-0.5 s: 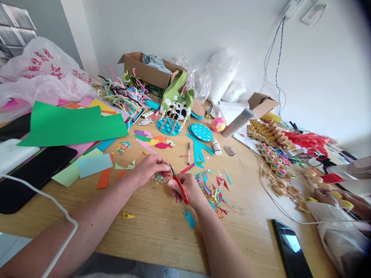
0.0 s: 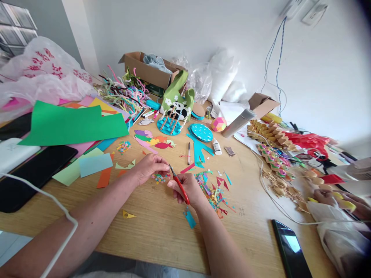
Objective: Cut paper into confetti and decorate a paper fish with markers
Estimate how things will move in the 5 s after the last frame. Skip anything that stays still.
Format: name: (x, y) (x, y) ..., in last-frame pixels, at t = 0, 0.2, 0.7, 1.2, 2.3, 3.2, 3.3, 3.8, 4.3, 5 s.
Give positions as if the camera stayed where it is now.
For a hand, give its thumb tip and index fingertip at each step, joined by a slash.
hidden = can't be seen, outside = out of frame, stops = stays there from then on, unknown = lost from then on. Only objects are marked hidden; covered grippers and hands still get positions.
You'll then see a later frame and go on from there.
red-handled scissors: (179, 185) (179, 185) (179, 184) (176, 185) (190, 177) (178, 184) stops
small light blue paper strip: hidden hidden (179, 176) (174, 174) (182, 171) (171, 154) (171, 155) (168, 159) stops
left hand: (170, 168)/(169, 169) (170, 169)/(168, 168) (171, 168)/(168, 170) (169, 162)/(171, 163) (179, 180)/(176, 181) (173, 161)/(170, 164) (173, 162)/(171, 165) (175, 168)/(171, 170) (174, 165)/(170, 168) (174, 164)/(171, 168)
right hand: (163, 185)/(175, 190) (163, 185)/(176, 191) (163, 184)/(175, 188) (164, 182)/(175, 188) (176, 169)/(182, 172) (164, 178)/(171, 186) (165, 177)/(171, 186) (165, 177)/(170, 186) stops

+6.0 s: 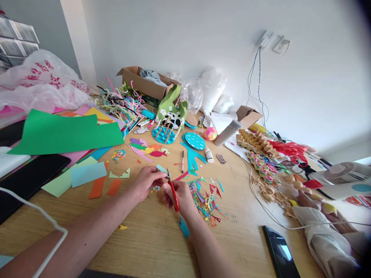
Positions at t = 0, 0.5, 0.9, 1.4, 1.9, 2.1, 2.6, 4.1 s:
small light blue paper strip: (162, 168) (162, 168) (163, 168) (165, 167) (166, 168) (167, 168) (169, 169) (170, 171)

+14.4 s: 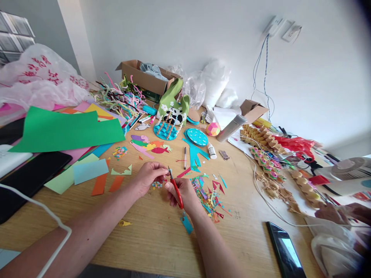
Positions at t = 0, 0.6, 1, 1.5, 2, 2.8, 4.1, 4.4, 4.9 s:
small light blue paper strip: hidden hidden hidden hidden hidden (171, 180) (165, 160) (166, 162) (166, 167)
left hand: (170, 172)/(168, 173) (170, 170)/(169, 174) (169, 172)/(168, 173) (167, 171)/(166, 174) (164, 175)/(162, 176) (168, 177)/(173, 179) (169, 166)/(164, 168) (171, 169)/(166, 171) (172, 172)/(168, 173)
right hand: (162, 185)/(169, 193) (161, 184)/(169, 194) (161, 186)/(169, 195) (160, 187)/(171, 195) (160, 185)/(173, 192) (171, 184)/(175, 186) (159, 182)/(166, 193) (161, 181)/(167, 193) (164, 180)/(169, 192)

